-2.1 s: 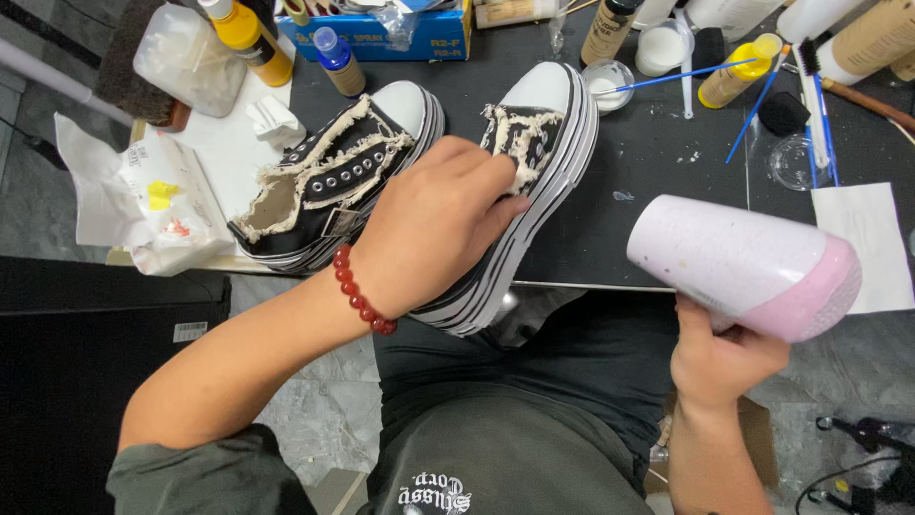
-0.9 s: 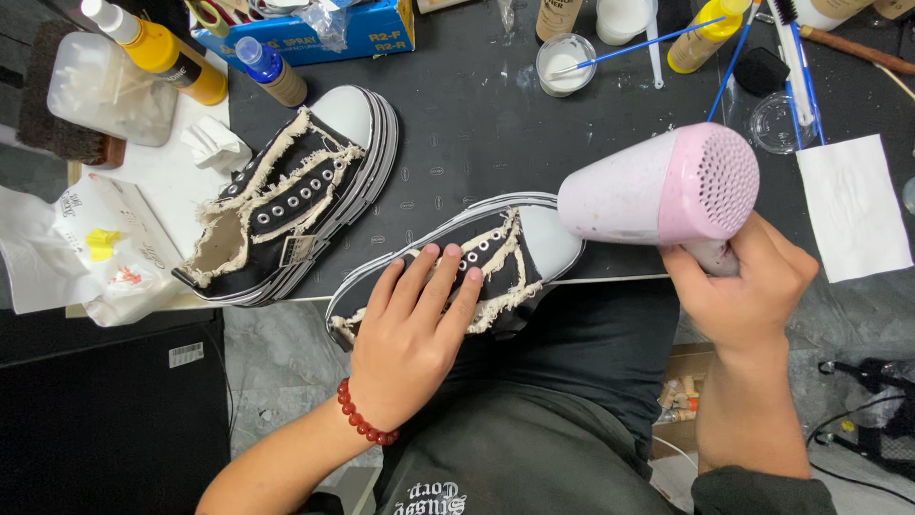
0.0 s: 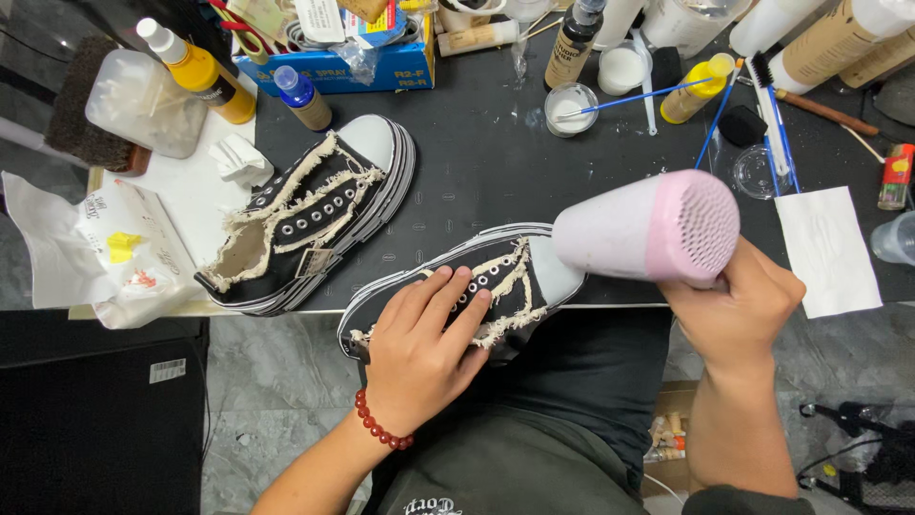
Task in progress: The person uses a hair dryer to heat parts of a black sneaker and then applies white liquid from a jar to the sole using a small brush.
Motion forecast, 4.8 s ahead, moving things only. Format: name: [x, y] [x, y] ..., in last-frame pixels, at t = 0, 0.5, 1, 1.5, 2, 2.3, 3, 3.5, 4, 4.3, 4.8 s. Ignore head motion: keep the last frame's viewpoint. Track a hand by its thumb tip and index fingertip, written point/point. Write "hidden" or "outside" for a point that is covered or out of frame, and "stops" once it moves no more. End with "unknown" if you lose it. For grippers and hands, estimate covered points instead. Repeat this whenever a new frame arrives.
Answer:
pink and white hair dryer: [650, 229] [657, 241] [689, 246] [669, 243] [654, 232] [654, 233] [677, 240] [683, 245] [685, 241] [656, 246] [619, 196]
left hand: [481, 339]/[482, 291] [491, 330]/[479, 289] [493, 327]/[480, 288] [489, 328]/[484, 292] [491, 333]/[485, 292] [485, 330]/[486, 296] [463, 318]/[476, 306] [427, 332]/[409, 312] [403, 313]/[394, 307] [418, 315]/[421, 298] [484, 319]/[491, 289]
right hand: [663, 255]/[691, 240] [664, 271]/[688, 259] [674, 276]/[706, 266] [663, 279]/[694, 269] [658, 269]/[685, 251] [662, 265]/[689, 253] [672, 270]/[703, 257] [665, 273]/[696, 262] [664, 275]/[691, 265] [650, 271]/[681, 261] [637, 230]/[667, 208]

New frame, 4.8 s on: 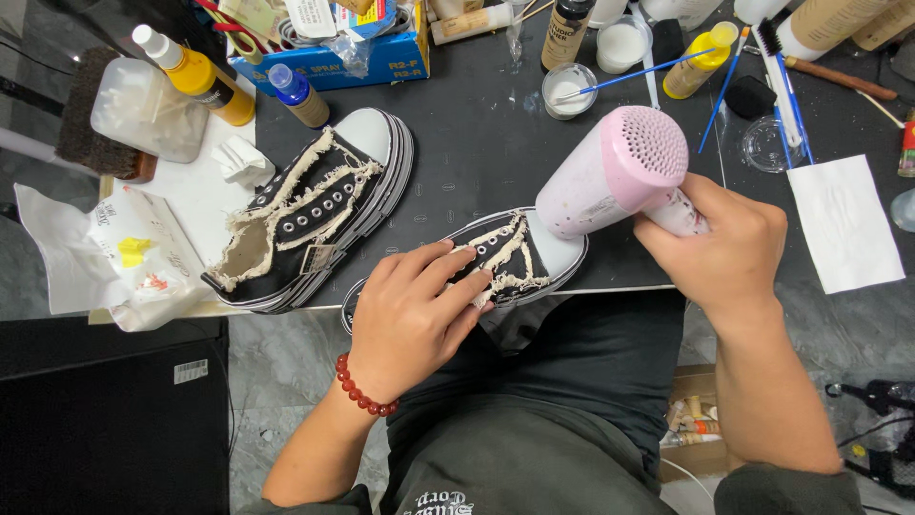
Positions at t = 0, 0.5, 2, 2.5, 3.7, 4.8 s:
pink and white hair dryer: [618, 175] [638, 180] [647, 196] [640, 182] [610, 180] [696, 298]
left hand: [481, 305]/[485, 274] [476, 298]/[480, 270] [479, 305]/[476, 270] [474, 305]/[474, 272] [479, 302]/[476, 271] [456, 331]/[453, 319]
right hand: [638, 209]/[667, 185] [659, 216]/[685, 197] [661, 224]/[695, 213] [662, 217]/[692, 198] [641, 214]/[664, 189] [666, 295]/[706, 275]

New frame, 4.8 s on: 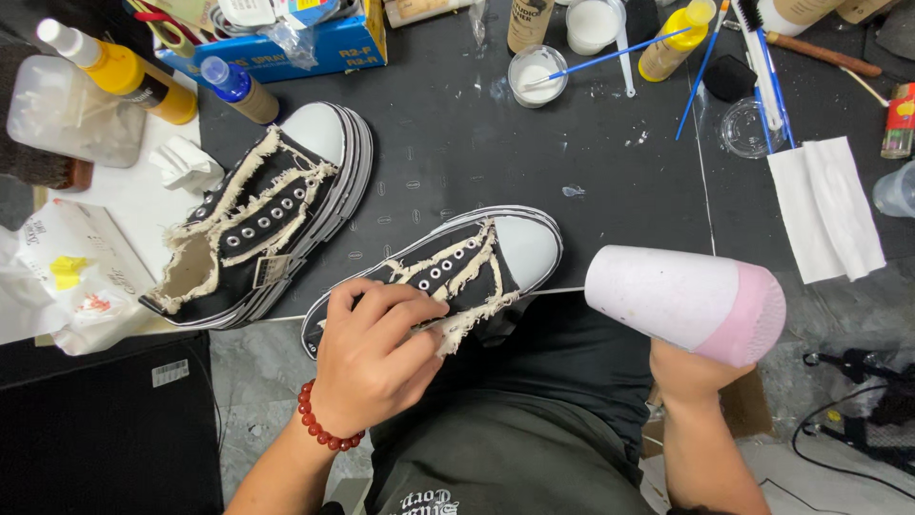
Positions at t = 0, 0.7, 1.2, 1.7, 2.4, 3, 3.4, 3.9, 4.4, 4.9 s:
black frayed canvas sneaker: [436, 280] [447, 278] [467, 281] [478, 281] [516, 296] [525, 281] [532, 275] stops
pink and white hair dryer: [686, 303] [664, 292] [762, 193] [743, 174] stops
left hand: [434, 350]/[430, 341] [446, 359]/[444, 345] [439, 332]/[435, 326] [431, 287]/[411, 279] [530, 384]/[532, 379] [504, 387]/[526, 311] [505, 367]/[530, 322] stops
right hand: [655, 297]/[697, 277] [645, 274]/[688, 249] [718, 256]/[797, 225] [728, 245]/[773, 218] [646, 237]/[589, 202] [621, 210]/[581, 183] [602, 208]/[594, 154] [584, 242]/[599, 161] [605, 223]/[607, 153] [602, 264]/[621, 165]

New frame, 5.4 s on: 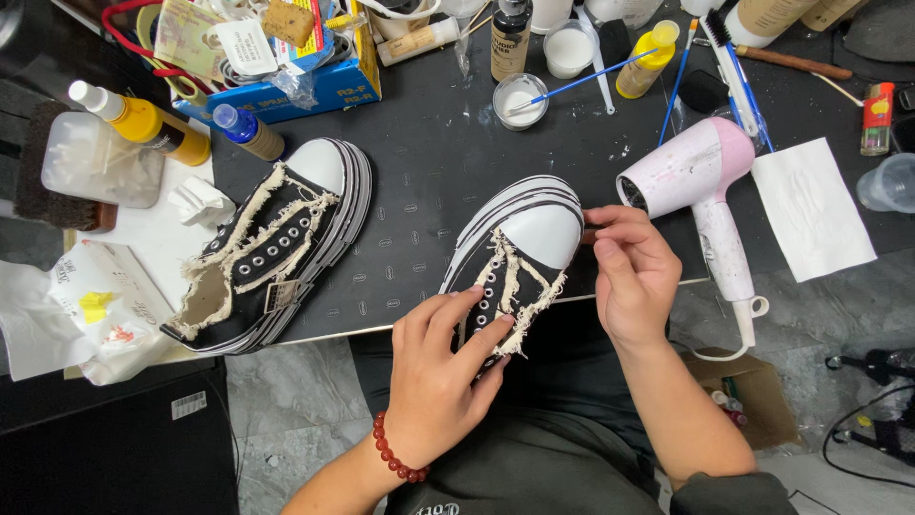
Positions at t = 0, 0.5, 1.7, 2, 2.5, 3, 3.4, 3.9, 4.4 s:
black frayed canvas sneaker: [509, 272] [488, 282] [449, 248] stops
black frayed canvas sneaker with side tag: [272, 249] [272, 249] [311, 293] [336, 335] [338, 343] [341, 342] [352, 342] [376, 367] [372, 372]
left hand: [497, 364]/[506, 320] [471, 336]/[458, 282] [375, 310]/[370, 232] [403, 336]/[404, 269] [412, 351]/[421, 293] [420, 355]/[424, 297] [420, 397]/[419, 281] [409, 440]/[400, 252] [423, 435]/[430, 253]
right hand: [604, 240]/[602, 232] [589, 242]/[587, 212] [585, 273]/[607, 239] [495, 363]/[526, 305] [492, 369]/[505, 349] [494, 367]/[498, 367] [506, 362]/[492, 380] [492, 393]/[505, 324] [482, 424]/[507, 283]

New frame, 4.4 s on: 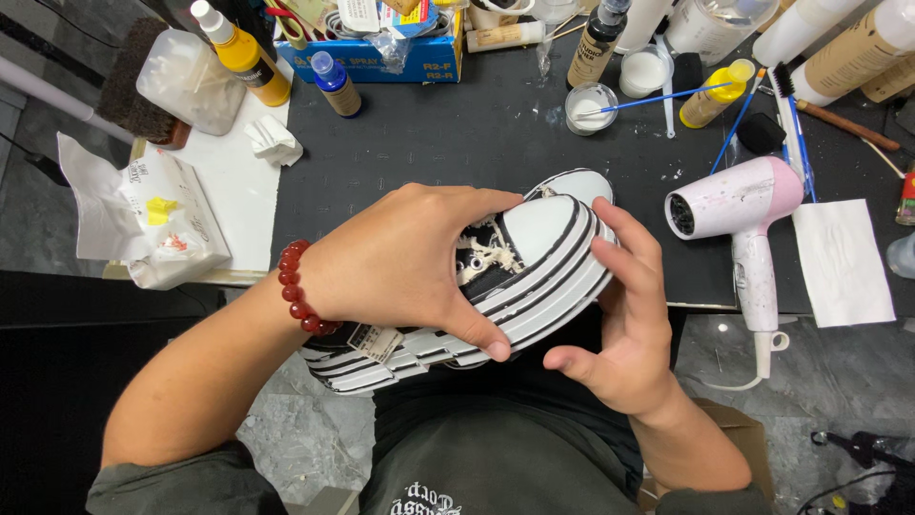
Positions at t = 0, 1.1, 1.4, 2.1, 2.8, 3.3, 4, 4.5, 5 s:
black frayed canvas sneaker: [579, 186] [579, 186] [579, 186] [579, 186] [579, 186] [510, 263] [535, 217] [543, 171] [523, 184]
black frayed canvas sneaker with side tag: [460, 298] [490, 301] [494, 294] [460, 260] [384, 213] stops
pink and white hair dryer: [741, 205] [741, 205] [741, 205] [741, 205] [741, 205] [741, 205] [741, 205] [741, 205] [691, 208]
left hand: [498, 361]/[519, 210] [526, 288]/[565, 192] [527, 290]/[570, 186] [487, 248]/[443, 220] [420, 185]/[390, 182] [479, 383]/[441, 277] [503, 311]/[451, 267] [505, 294]/[449, 257] [479, 309]/[442, 244]
right hand: [548, 366]/[595, 242] [618, 333]/[665, 217] [610, 340]/[666, 218] [618, 294]/[670, 192] [631, 251]/[639, 239] [557, 332]/[570, 296] [719, 275]/[734, 257] [737, 274]/[810, 218] [739, 257]/[771, 215]

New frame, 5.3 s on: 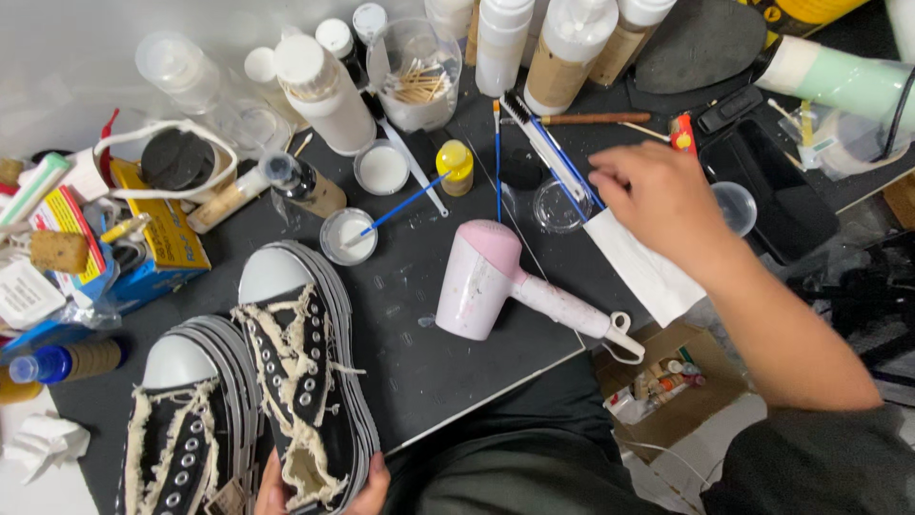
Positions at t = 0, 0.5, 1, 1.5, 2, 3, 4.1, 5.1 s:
black frayed canvas sneaker: [303, 379] [286, 389] [268, 408] [257, 425] [224, 453] [205, 465] outside outside
small blue paintbrush: [566, 163] [566, 163] [563, 150] [565, 122] [510, 285] [368, 185] [404, 182] outside
left hand: [368, 467]/[298, 444] [370, 440]/[266, 478] [369, 442]/[268, 480] [367, 443]/[267, 486] [351, 455]/[243, 494] [356, 455]/[246, 495] [322, 493]/outside outside
right hand: [596, 178]/[596, 159] [578, 170]/[577, 141] [583, 167]/[579, 139] [574, 149]/[576, 124] [501, 281]/[485, 250] [346, 226]/[353, 223] [372, 203]/[374, 204] outside

